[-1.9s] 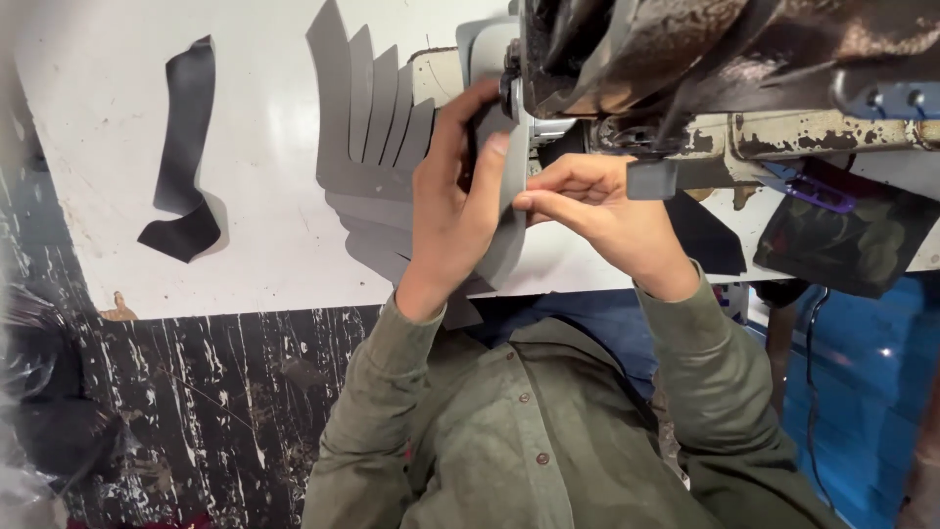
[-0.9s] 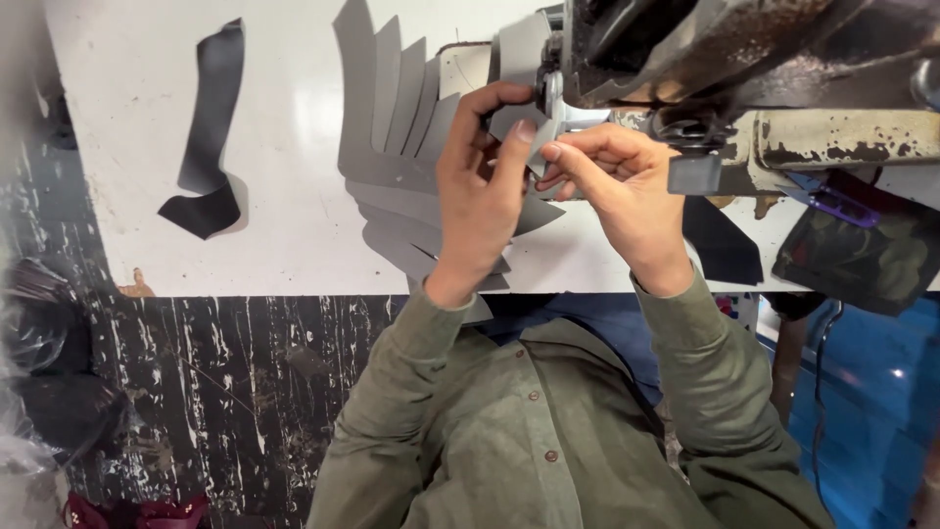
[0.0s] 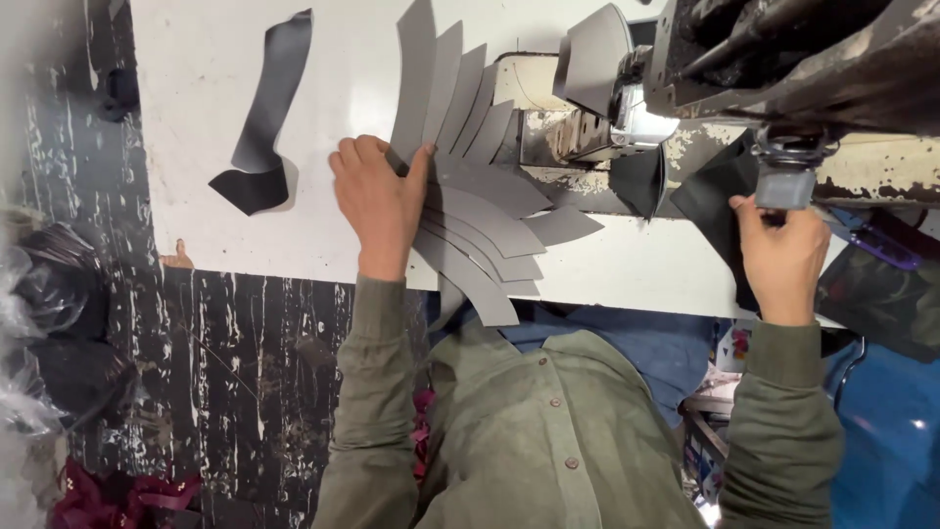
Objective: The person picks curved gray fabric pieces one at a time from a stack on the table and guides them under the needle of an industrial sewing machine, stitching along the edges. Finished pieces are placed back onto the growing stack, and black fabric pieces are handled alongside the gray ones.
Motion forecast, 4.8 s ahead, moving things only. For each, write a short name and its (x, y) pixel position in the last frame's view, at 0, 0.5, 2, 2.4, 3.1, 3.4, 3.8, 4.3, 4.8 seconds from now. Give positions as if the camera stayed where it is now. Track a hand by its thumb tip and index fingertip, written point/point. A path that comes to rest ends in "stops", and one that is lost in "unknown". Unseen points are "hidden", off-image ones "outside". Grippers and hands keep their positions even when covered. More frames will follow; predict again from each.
curved gray fabric piece: (410, 144) (416, 177) (571, 214) (569, 221) (597, 183) (601, 161) (638, 147) (605, 129) (601, 146)
curved black fabric piece: (717, 198) (669, 214) hidden (566, 149) (580, 114) (574, 195) (597, 151) (579, 150) (561, 173)
left hand: (427, 145)/(382, 141) (401, 193)/(406, 190) (583, 153)/(605, 125) (610, 167)/(600, 109) (604, 209)/(595, 152) (602, 191)/(589, 144) (607, 135)/(603, 94) (599, 147)/(597, 90) (590, 179)/(594, 115)
right hand: (739, 205)/(746, 209) (672, 238)/(666, 228) (539, 285)/(537, 284) (555, 273)/(554, 270) (627, 206)/(618, 201) (666, 170)/(665, 165) (678, 160)/(679, 152) (622, 194)/(610, 191) (620, 178)/(610, 178)

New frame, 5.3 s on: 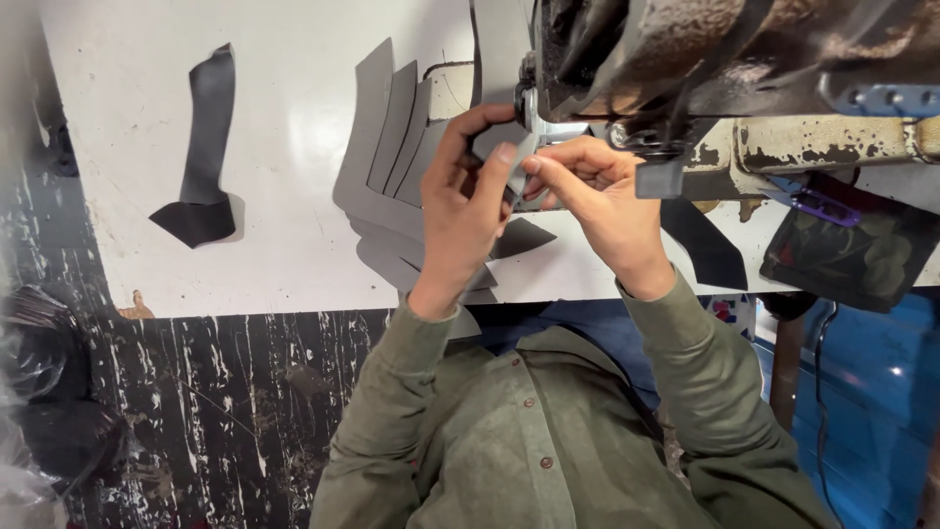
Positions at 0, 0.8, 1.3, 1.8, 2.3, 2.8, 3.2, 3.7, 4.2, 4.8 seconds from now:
curved gray fabric piece: (501, 91) (492, 57) (473, 84) (473, 84) (473, 84) (473, 84) (473, 84) (473, 84) hidden hidden
curved gray fabric piece: (354, 176) (354, 176) (326, 195) (442, 258) (479, 289) (497, 253) (487, 260) (502, 240) (510, 206) (538, 173)
curved black fabric piece: (701, 235) (641, 184) (654, 213) (460, 306) (467, 248) (475, 183) (470, 180) (475, 171) (474, 173) (495, 140)
left hand: (512, 152)/(511, 118) (479, 110)/(461, 59) (346, 198)/(319, 190) (451, 284)/(460, 271) (486, 230)/(515, 187) (503, 180)/(519, 152) (521, 172)/(505, 133) (524, 175)/(500, 126) (526, 235)/(506, 188) (505, 140)/(501, 107)
right hand: (542, 165)/(531, 164) (656, 185)/(681, 174) (678, 207)/(678, 193) (489, 283)/(484, 272) (511, 332)/(506, 326) (491, 311)/(490, 306) (499, 295)/(498, 290) (526, 272)/(521, 269) (555, 207)/(554, 199) (566, 195)/(568, 188)

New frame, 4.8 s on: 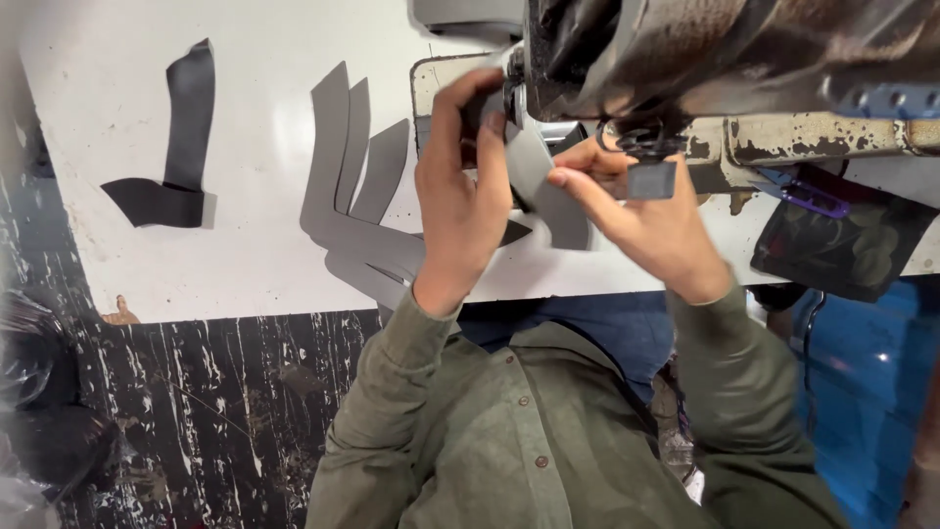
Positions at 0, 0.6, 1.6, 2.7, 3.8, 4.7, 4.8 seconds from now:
curved gray fabric piece: (529, 154) (501, 138) (471, 138) (131, 312) stops
curved gray fabric piece: (320, 203) (320, 203) (320, 203) (320, 203) (320, 203) (318, 187) (305, 222)
curved black fabric piece: (485, 118) (475, 167) hidden hidden hidden hidden hidden
curved black fabric piece: (186, 147) (186, 147) (186, 147) (186, 147) (418, 327) (507, 265) (512, 253)
left hand: (495, 122)/(490, 88) (510, 154)/(497, 98) (487, 182)/(485, 132) (269, 242)/(215, 197) (424, 328)/(428, 297) (309, 187)/(289, 169) (282, 219)/(279, 201)
right hand: (558, 177)/(559, 170) (538, 197)/(529, 198) (523, 177)/(515, 180) (542, 259)/(537, 261) (433, 296)/(428, 267) (547, 241)/(557, 257) (553, 233)/(563, 246)

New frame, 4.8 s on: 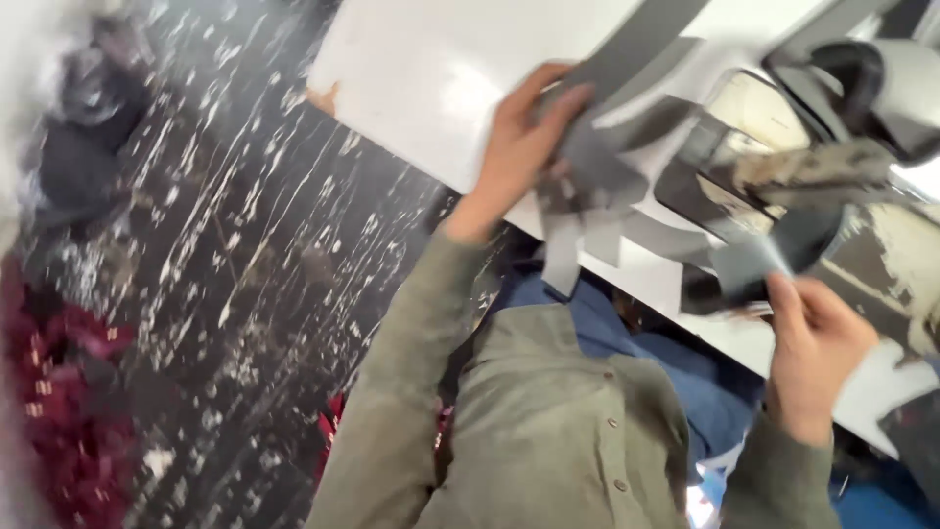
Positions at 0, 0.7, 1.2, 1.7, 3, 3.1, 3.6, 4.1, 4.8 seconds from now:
curved gray fabric piece: (585, 118) (670, 315) (673, 334) (718, 293) (749, 263) (758, 257) (811, 236) (872, 206) (851, 175)
curved black fabric piece: (739, 272) (616, 297) (606, 331) (691, 220) (728, 180) (735, 173) (744, 160) (733, 194) (725, 184)
left hand: (580, 101)/(586, 83) (722, 225)/(757, 218) (757, 258)/(788, 198) (831, 241)/(876, 183) (881, 210)/(903, 162) (896, 200)/(914, 154) (839, 227)/(861, 179) (854, 221)/(863, 174) (892, 185)/(913, 135)
right hand: (775, 280)/(766, 296) (683, 364)/(669, 349) (676, 374)/(660, 367) (693, 330)/(676, 326) (738, 292)/(729, 288) (752, 291)/(742, 287) (846, 263)/(829, 261) outside (842, 253)/(834, 242)

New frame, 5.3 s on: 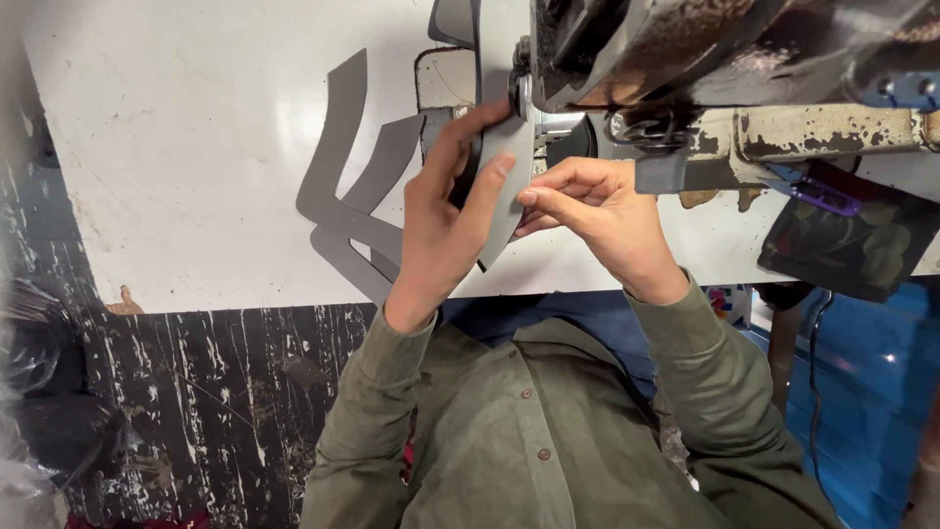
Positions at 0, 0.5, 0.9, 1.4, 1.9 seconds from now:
curved gray fabric piece: (504, 140) (500, 112) (497, 57) (481, 16) (469, 20)
left hand: (501, 158)/(496, 111) (496, 172)/(501, 126) (513, 111)/(510, 79) (504, 74)/(503, 47) (491, 82)/(483, 55)
right hand: (537, 191)/(528, 194) (533, 169)/(529, 171) (547, 146)/(538, 144) (915, 222)/(856, 194) (859, 247)/(835, 224)

